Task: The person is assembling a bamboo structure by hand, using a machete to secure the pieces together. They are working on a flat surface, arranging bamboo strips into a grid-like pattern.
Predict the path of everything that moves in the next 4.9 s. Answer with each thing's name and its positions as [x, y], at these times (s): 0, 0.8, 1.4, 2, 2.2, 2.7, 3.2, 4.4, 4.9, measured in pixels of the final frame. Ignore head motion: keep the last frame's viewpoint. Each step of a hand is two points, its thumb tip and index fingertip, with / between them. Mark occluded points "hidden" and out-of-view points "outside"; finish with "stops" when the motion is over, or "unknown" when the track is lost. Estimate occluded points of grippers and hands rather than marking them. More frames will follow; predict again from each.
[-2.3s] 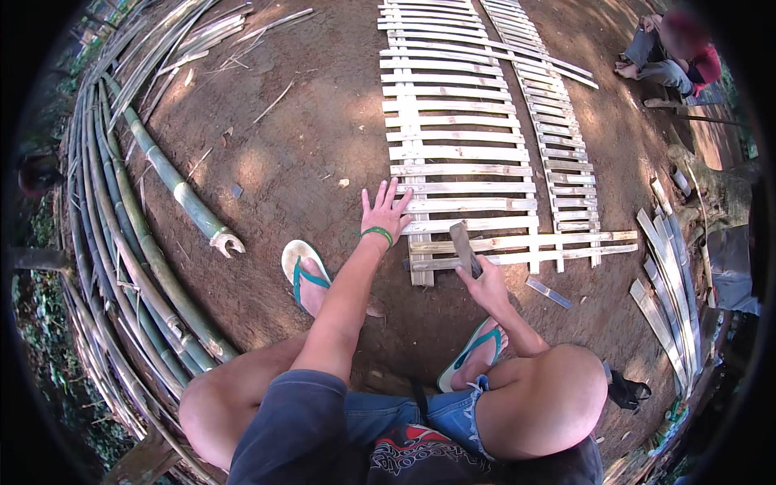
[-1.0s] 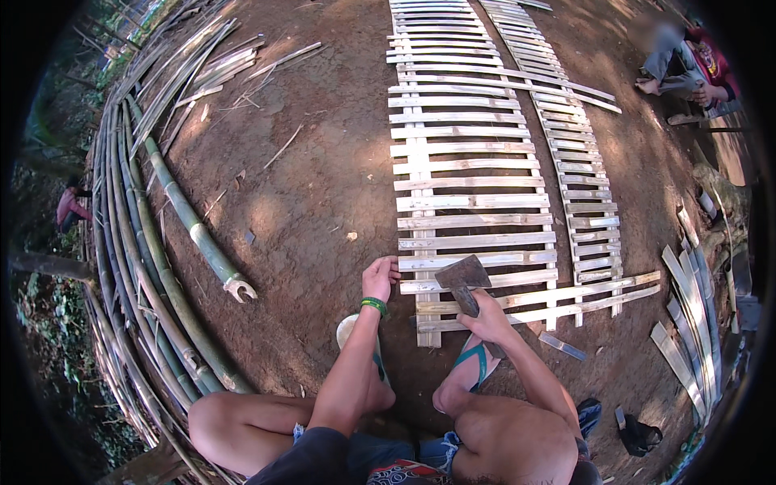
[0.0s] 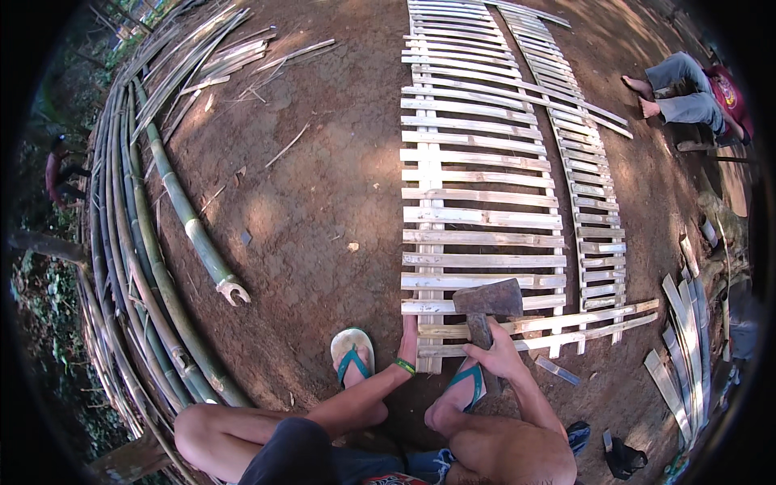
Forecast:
hatchet with wooden handle: [481, 320] [482, 322] [478, 318] [494, 303] [495, 264] [446, 237] [427, 236] [480, 228] [473, 215]
wide bamboo slat panel: [475, 170] [474, 170] [479, 149] stops
left hand: [440, 334]/[417, 299] [432, 277]/[418, 249] [414, 277]/[404, 250] [441, 272]/[413, 241] [449, 272]/[415, 240] [455, 283]/[416, 251] [450, 285]/[422, 258] [450, 298]/[419, 251] [446, 307]/[418, 252]
right hand: [465, 348]/[469, 324] [465, 350]/[468, 329] [461, 345]/[465, 323] [475, 325]/[484, 313] [492, 285]/[501, 275] [465, 250]/[470, 234] [437, 249]/[448, 238] [469, 219]/[465, 236] [473, 203]/[459, 224]

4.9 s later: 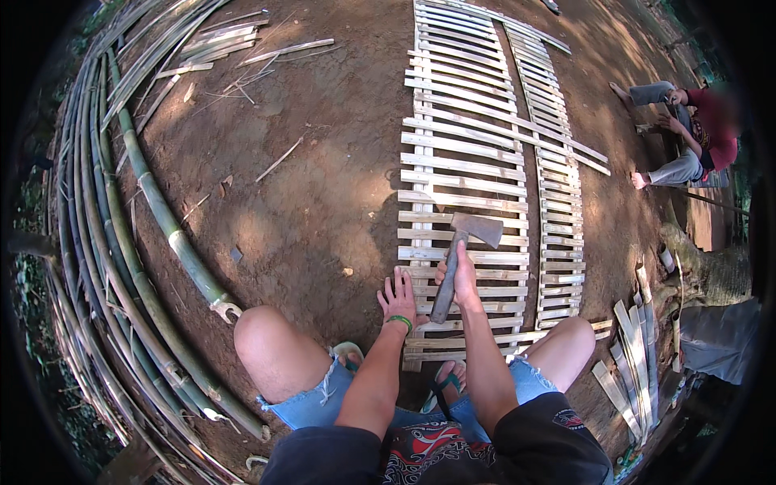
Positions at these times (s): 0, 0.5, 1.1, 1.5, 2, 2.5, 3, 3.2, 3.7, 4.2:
hatchet with wooden handle: [460, 251] [441, 255] [448, 247] [436, 249] [403, 245] [438, 233] [435, 226] [462, 227] [470, 236] [449, 237]
right hand: [461, 241]/[446, 257] [437, 248]/[435, 263] [446, 242]/[446, 252] [433, 252]/[442, 253] [411, 256]/[421, 239] [428, 252]/[441, 248] [427, 231]/[437, 234] [452, 224]/[450, 236] [473, 225]/[452, 241] [455, 224]/[443, 245]

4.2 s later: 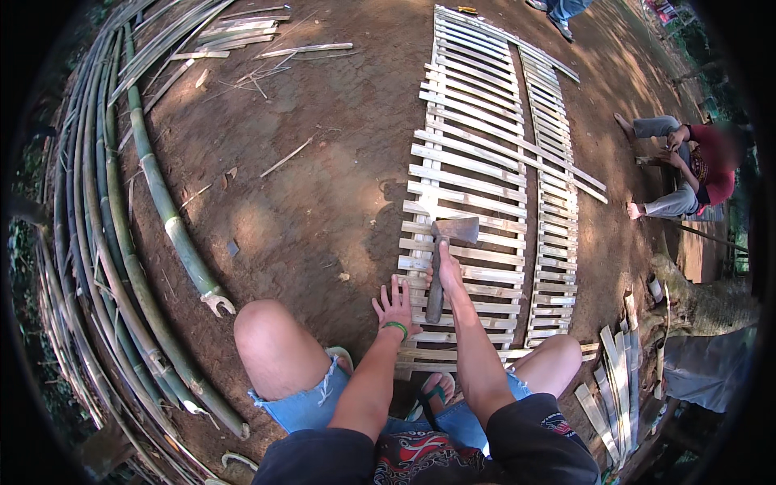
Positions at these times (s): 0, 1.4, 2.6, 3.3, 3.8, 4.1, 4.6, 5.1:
hatchet with wooden handle: [440, 251] [459, 232] [436, 246] [448, 219] [443, 221] [403, 237] [391, 218] [438, 217]
right hand: [448, 239]/[434, 258] [463, 220]/[444, 239] [427, 244]/[432, 253] [436, 232]/[446, 221] [435, 236]/[444, 229] [412, 252]/[419, 242] [403, 234]/[412, 220] [430, 230]/[439, 224]

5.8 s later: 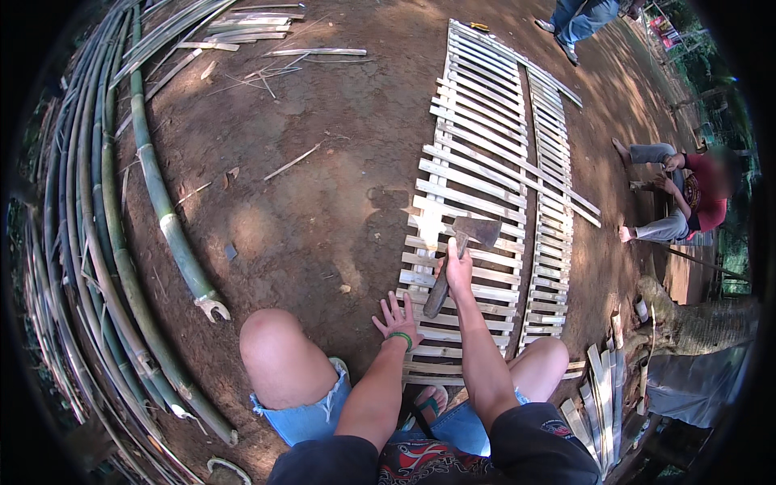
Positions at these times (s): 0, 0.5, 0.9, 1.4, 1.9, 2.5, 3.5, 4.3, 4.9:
hatchet with wooden handle: [458, 250] [473, 249] [454, 248] [459, 234] [438, 231] [415, 214] [437, 212] [444, 216] [458, 210]
right hand: [455, 237]/[447, 250] [483, 237]/[461, 245] [467, 233]/[448, 248] [456, 225]/[442, 244] [443, 228]/[448, 242] [414, 228]/[425, 222] [425, 222]/[435, 222] [434, 219]/[437, 230] [448, 213]/[447, 225]

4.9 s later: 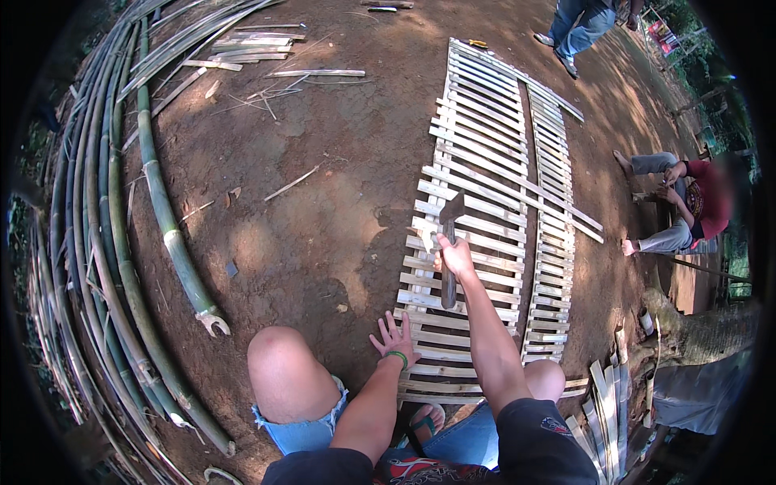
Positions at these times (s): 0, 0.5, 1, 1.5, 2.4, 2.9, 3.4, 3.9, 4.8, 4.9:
hatchet with wooden handle: [449, 232] [443, 248] [469, 240] [456, 250] [513, 289] stops
right hand: [439, 235]/[439, 246] [452, 233]/[437, 250] [469, 229]/[452, 243] [452, 246]/[449, 264] [417, 278]/[430, 277] [420, 270]/[433, 279] [437, 275]/[441, 285] [440, 274]/[443, 284] stops

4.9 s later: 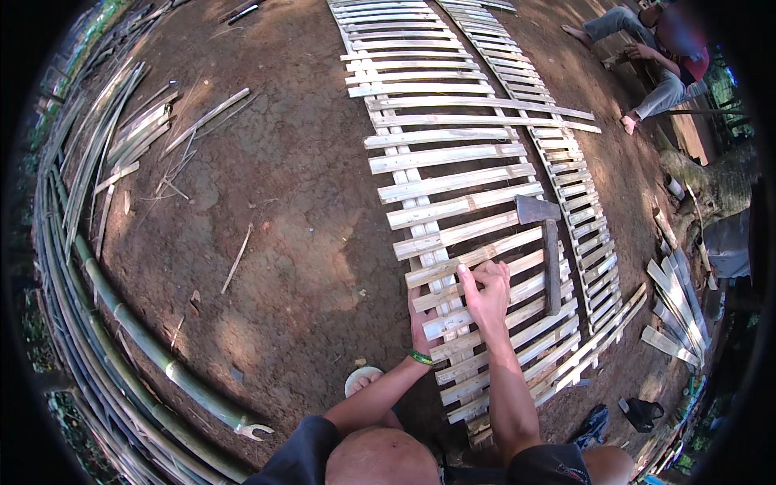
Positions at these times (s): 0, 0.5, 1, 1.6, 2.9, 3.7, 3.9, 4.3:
hatchet with wooden handle: [549, 241] [549, 241] [549, 241] [549, 241] [440, 208] [423, 209] [428, 189] [434, 187]
left hand: [467, 320]/[451, 285] [428, 212]/[403, 183] [373, 260]/[361, 241] [394, 223]/[377, 202] [405, 236]/[389, 207] stops
right hand: [458, 271]/[465, 277] [460, 269]/[467, 276] [443, 277]/[456, 281] [443, 283]/[455, 283] [445, 269]/[447, 267] [438, 254]/[454, 239] [435, 243]/[450, 232] [441, 242]/[455, 234]

